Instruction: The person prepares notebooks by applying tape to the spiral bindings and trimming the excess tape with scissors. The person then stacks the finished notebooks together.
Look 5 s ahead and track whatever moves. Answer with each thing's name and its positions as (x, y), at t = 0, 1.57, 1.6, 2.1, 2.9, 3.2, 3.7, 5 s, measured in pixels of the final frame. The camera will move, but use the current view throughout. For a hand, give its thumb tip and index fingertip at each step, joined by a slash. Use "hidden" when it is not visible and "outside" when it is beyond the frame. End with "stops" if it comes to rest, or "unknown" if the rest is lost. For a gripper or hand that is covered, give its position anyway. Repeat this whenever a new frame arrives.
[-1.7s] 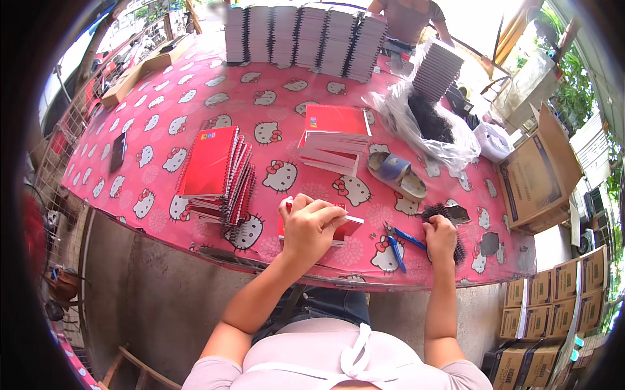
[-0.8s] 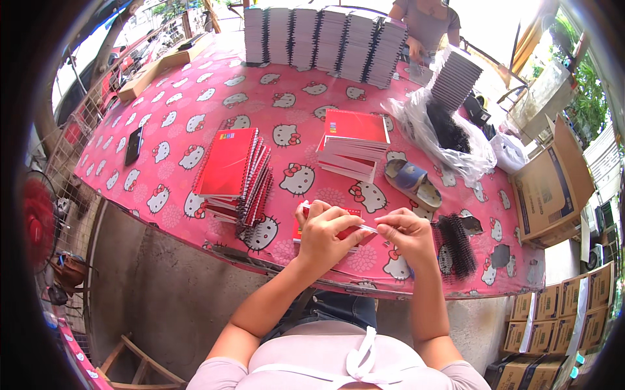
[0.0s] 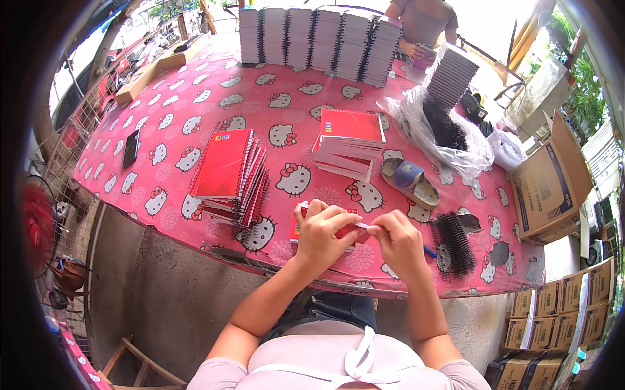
blue slide sandal: (409, 182) (357, 193) (359, 192) (398, 178) stops
blue-handled cutting pliers: (429, 252) (429, 252) (429, 252) (400, 246) (352, 273) (400, 241) (403, 246) (403, 246)
red notebook: (342, 222) (342, 227) (343, 229) (334, 220) (340, 224) (223, 150) (216, 158) (216, 158)
red notebook: hidden hidden hidden (304, 218) (304, 218) (304, 218) (350, 223) (345, 221)
black spiral coil: (376, 229) (356, 222) (355, 223) (352, 219) (354, 224) (199, 133) (196, 159) (196, 159)
left hand: (360, 234)/(357, 221) (320, 217)/(319, 199) (320, 218)/(320, 199) (341, 240)/(338, 235) (335, 243)/(335, 240) (191, 171)/(187, 184) (216, 215)/(181, 200) (358, 228)/(353, 218)
right hand: (370, 228)/(378, 223) (375, 204)/(376, 187) (380, 200)/(384, 185) (400, 245)/(414, 226) (360, 272)/(350, 261) (399, 242)/(408, 230) (369, 222)/(383, 211) (384, 233)/(386, 218)

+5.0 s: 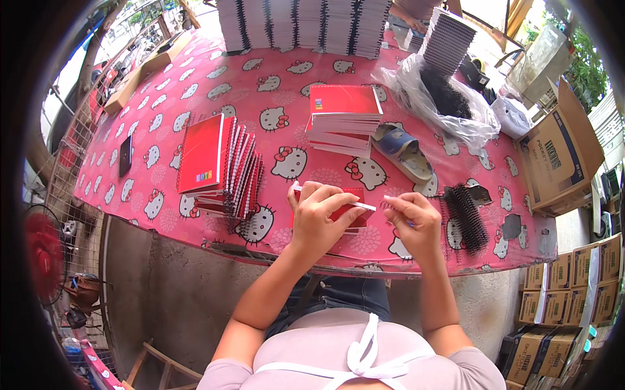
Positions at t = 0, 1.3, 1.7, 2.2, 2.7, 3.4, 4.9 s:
blue slide sandal: (402, 153) (402, 153) (445, 152) (413, 187) (363, 173) (399, 155) (411, 160)
blue-handled cutting pliers: (409, 226) (409, 226) (409, 226) (409, 226) (409, 226) (409, 226) (362, 252)
red notebook: (342, 205) (337, 210) (337, 211) (331, 211) (325, 215) (333, 212) (322, 220)
black spiral coil: (395, 210) (379, 210) (369, 208) (366, 208) (351, 202) (354, 199) (340, 216)
left hand: (359, 211)/(353, 199) (356, 213)/(355, 200) (363, 214)/(355, 199) (359, 212)/(351, 184) (325, 197)/(319, 179) (318, 197)/(317, 181) (325, 227)/(323, 218)
right hand: (387, 213)/(388, 197) (396, 175)/(404, 167) (434, 169)/(433, 160) (394, 196)/(397, 181) (376, 189)/(375, 170) (391, 172)/(390, 153) (376, 251)/(368, 240)

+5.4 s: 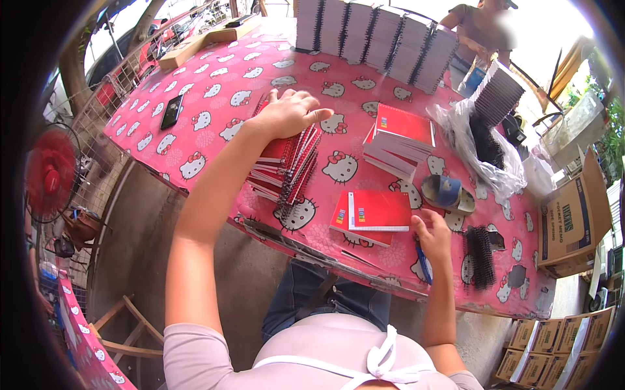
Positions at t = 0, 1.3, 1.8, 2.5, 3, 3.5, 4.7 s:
blue slide sandal: (447, 194) (447, 194) (447, 194) (447, 194) (448, 192) (428, 227) (421, 191)
red notebook: (381, 211) (377, 219) (381, 216) (378, 220) (388, 223) (379, 224) (375, 219)
black spiral coil: hidden hidden (445, 232) (407, 230) (399, 230) (391, 230) (392, 211)
left hand: (324, 102)/(317, 95) (381, 226)/(384, 213) (387, 226)/(387, 217) (384, 228)/(387, 213) (390, 235)/(388, 217) (386, 240)/(382, 225) (361, 204)/(365, 187)
right hand: (409, 219)/(418, 214) (399, 235)/(412, 222) (433, 239)/(435, 224) (401, 234)/(407, 226) (453, 206)/(462, 192) (421, 231)/(425, 213) (401, 203)/(405, 186)

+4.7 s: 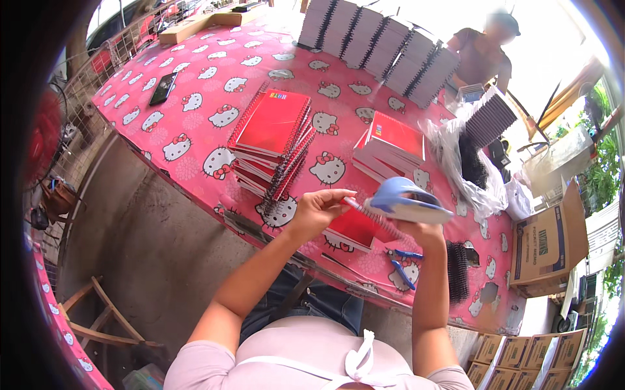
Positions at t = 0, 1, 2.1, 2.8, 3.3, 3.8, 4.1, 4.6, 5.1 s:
blue slide sandal: (407, 202) (416, 221) stops
red notebook: (359, 224) (363, 221) (351, 220) (343, 271) (274, 270) (304, 97) (258, 116) (293, 124) (278, 126)
black spiral coil: (376, 218) (376, 209) (362, 205) (366, 250) (356, 176) (338, 83) hidden hidden hidden
left hand: (345, 208)/(352, 191) (356, 210)/(361, 200) (348, 212)/(351, 201) (356, 244)/(351, 244) (350, 274)/(339, 271) (210, 138)/(207, 116) (263, 88)/(273, 98) (280, 88)/(290, 94) (328, 225)/(330, 195)
right hand: (386, 211)/(392, 195) (343, 250)/(383, 208) (354, 212)/(361, 198) (373, 252)/(374, 249) (359, 275)/(362, 276) (358, 148)/(362, 131) (300, 133)/(307, 113) (347, 100)/(348, 94) (367, 227)/(381, 226)

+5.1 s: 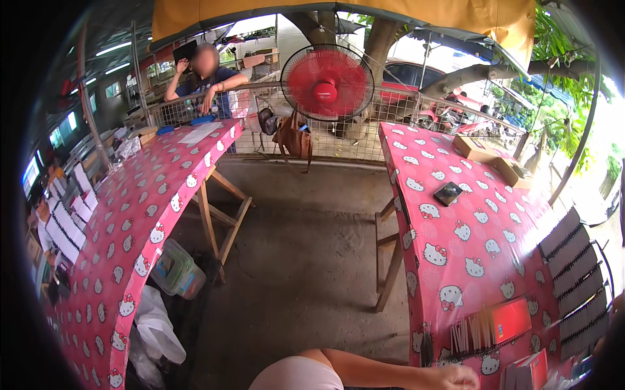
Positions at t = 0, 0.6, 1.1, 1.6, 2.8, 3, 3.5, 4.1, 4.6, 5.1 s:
left hand: outside/(475, 379) outside/(470, 381) outside/(492, 387) outside outside outside outside outside stops

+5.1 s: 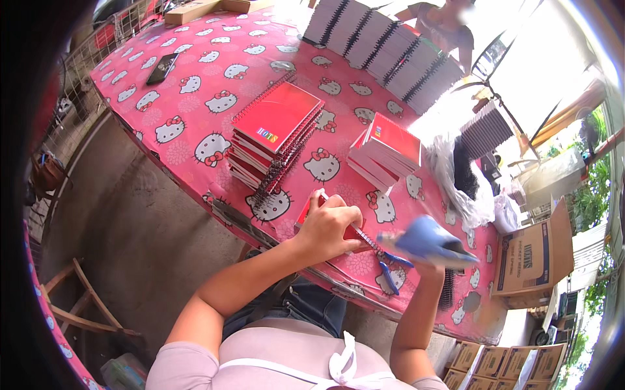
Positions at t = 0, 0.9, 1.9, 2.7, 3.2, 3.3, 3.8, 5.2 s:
blue slide sandal: (428, 244) (442, 187) (419, 208) stops
blue-handled cutting pliers: (390, 266) (390, 266) (353, 265) (408, 255) stops
red notebook: (350, 232) (344, 225) (345, 218) (347, 219) (294, 106) (270, 111) (292, 115) (278, 112)
black spiral coil: (365, 237) (356, 219) (361, 228) (339, 174) (323, 136) (302, 139) hidden (302, 129)
left hand: (359, 244)/(359, 224) (327, 211)/(331, 197) (340, 243)/(344, 236) (353, 240)/(357, 232) (242, 119)/(228, 101) (259, 115)/(244, 99) (259, 133)/(237, 117) (269, 232)/(240, 207)
right hand: (396, 244)/(399, 231) (418, 210)/(431, 205) (354, 267)/(353, 260) (357, 241)/(369, 215) (337, 101)/(343, 86) (320, 100)/(324, 88) (340, 90)/(332, 82) (361, 228)/(372, 207)

